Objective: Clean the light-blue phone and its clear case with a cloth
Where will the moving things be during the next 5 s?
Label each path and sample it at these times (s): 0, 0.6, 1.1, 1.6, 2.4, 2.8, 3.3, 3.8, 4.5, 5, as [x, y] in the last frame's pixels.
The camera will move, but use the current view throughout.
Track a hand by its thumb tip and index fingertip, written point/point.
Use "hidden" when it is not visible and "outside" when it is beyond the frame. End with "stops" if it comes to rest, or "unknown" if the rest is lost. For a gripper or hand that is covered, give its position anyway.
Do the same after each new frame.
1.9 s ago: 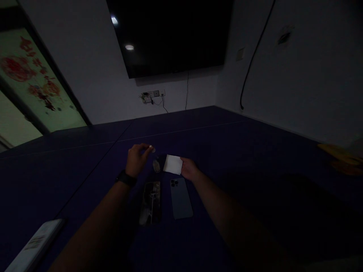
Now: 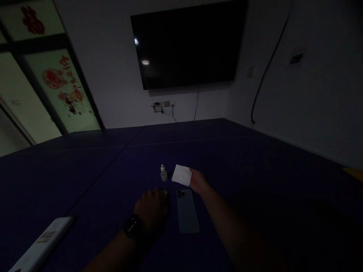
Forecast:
white cleaning cloth: [182, 175] [192, 171] [168, 185] [171, 185] [169, 187] [170, 185] [172, 186] [176, 188] [175, 188] [178, 191]
clear phone case: [161, 202] [165, 203] [172, 203] [171, 204] [170, 204] [168, 203] [170, 204] [172, 205] stops
left hand: [166, 204]/[160, 196] [162, 188]/[174, 188] [167, 193]/[170, 189] unknown
right hand: [185, 165]/[182, 166] [196, 161]/[193, 161] [169, 206]/[159, 191] [175, 198]/[162, 181] [177, 198]/[162, 184] [175, 197]/[160, 184] [176, 197]/[162, 186] [178, 199]/[164, 188] [180, 198]/[166, 187] [179, 200]/[165, 191]

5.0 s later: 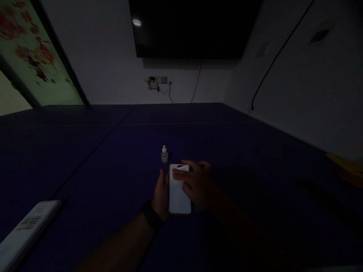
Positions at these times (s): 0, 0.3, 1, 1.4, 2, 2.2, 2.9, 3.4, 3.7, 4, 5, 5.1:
white cleaning cloth: [181, 173] [181, 174] [182, 171] [180, 171] [182, 172] [178, 172] [179, 170] [180, 171] [181, 170] [173, 179] [175, 181] [176, 177]
left hand: [166, 167]/[183, 167] [166, 167]/[182, 166] [166, 167]/[181, 166] [165, 168]/[181, 167] [165, 168]/[181, 168] [165, 168]/[181, 168] [165, 168]/[180, 166] [165, 167]/[180, 164] [162, 167]/[178, 166] stops
right hand: [182, 182]/[168, 173] [183, 181]/[169, 173] [182, 181]/[169, 172] [183, 180]/[169, 172] [183, 181]/[170, 174] [183, 181]/[168, 171] [182, 183]/[166, 175] [185, 181]/[167, 173] [187, 182]/[171, 174] [179, 193]/[163, 185] [177, 194]/[164, 187] [179, 190]/[166, 183]

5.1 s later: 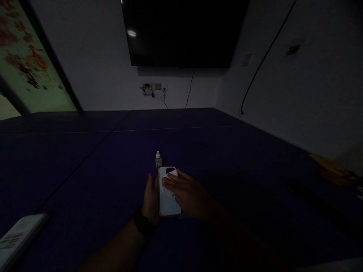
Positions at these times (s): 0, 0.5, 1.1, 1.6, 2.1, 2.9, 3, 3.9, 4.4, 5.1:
right hand: [173, 195]/[159, 189] [170, 201]/[157, 194] [172, 198]/[158, 194] [175, 187]/[162, 176] [175, 193]/[158, 183] [176, 194]/[162, 183] [172, 195]/[162, 178] [161, 198]/[161, 181] [164, 194]/[162, 184] [164, 201]/[159, 183]

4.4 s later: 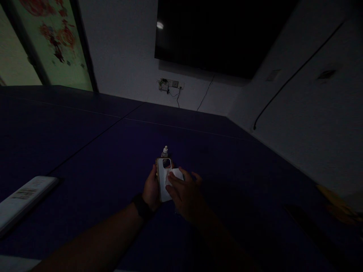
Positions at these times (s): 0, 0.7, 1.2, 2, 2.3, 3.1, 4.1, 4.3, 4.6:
white cleaning cloth: [175, 178] [174, 175] [168, 180] [167, 178] [175, 178] [173, 179] stops
left hand: [157, 165]/[173, 165] [157, 164]/[173, 166] [152, 161]/[170, 163] stops
right hand: [166, 186]/[164, 177] [164, 193]/[162, 175] [155, 203]/[155, 184] [152, 205]/[156, 181] [163, 195]/[165, 180] [163, 193]/[163, 181] [155, 204]/[156, 183] [153, 205]/[156, 179] [153, 204]/[157, 178]

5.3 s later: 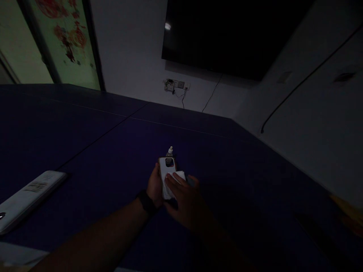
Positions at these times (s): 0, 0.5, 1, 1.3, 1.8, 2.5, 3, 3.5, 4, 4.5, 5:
white cleaning cloth: [176, 180] [172, 183] [179, 176] [178, 178] [171, 186] [169, 191] [181, 173] [168, 193] [167, 188] [172, 187] [164, 188]
clear phone case: [168, 178] [168, 179] [168, 177] [169, 177] [168, 178] [167, 177] [169, 181] [168, 182] [167, 181] [167, 180] [165, 168]
left hand: [159, 163]/[173, 167] [158, 163]/[173, 167] [158, 163]/[172, 164] [158, 162]/[172, 164] [158, 162]/[173, 164] [158, 162]/[173, 166] [166, 161]/[179, 167] [170, 162]/[179, 173] [170, 163]/[178, 172] [168, 161]/[178, 168] [157, 153]/[165, 149]
right hand: [164, 201]/[161, 180] [168, 204]/[160, 185] [180, 185]/[171, 177] [177, 188]/[167, 183] [171, 197]/[161, 193] [167, 207]/[161, 191] [185, 183]/[177, 175] [168, 203]/[159, 205] [169, 196]/[160, 195] [172, 192]/[164, 192] [161, 195]/[152, 191]

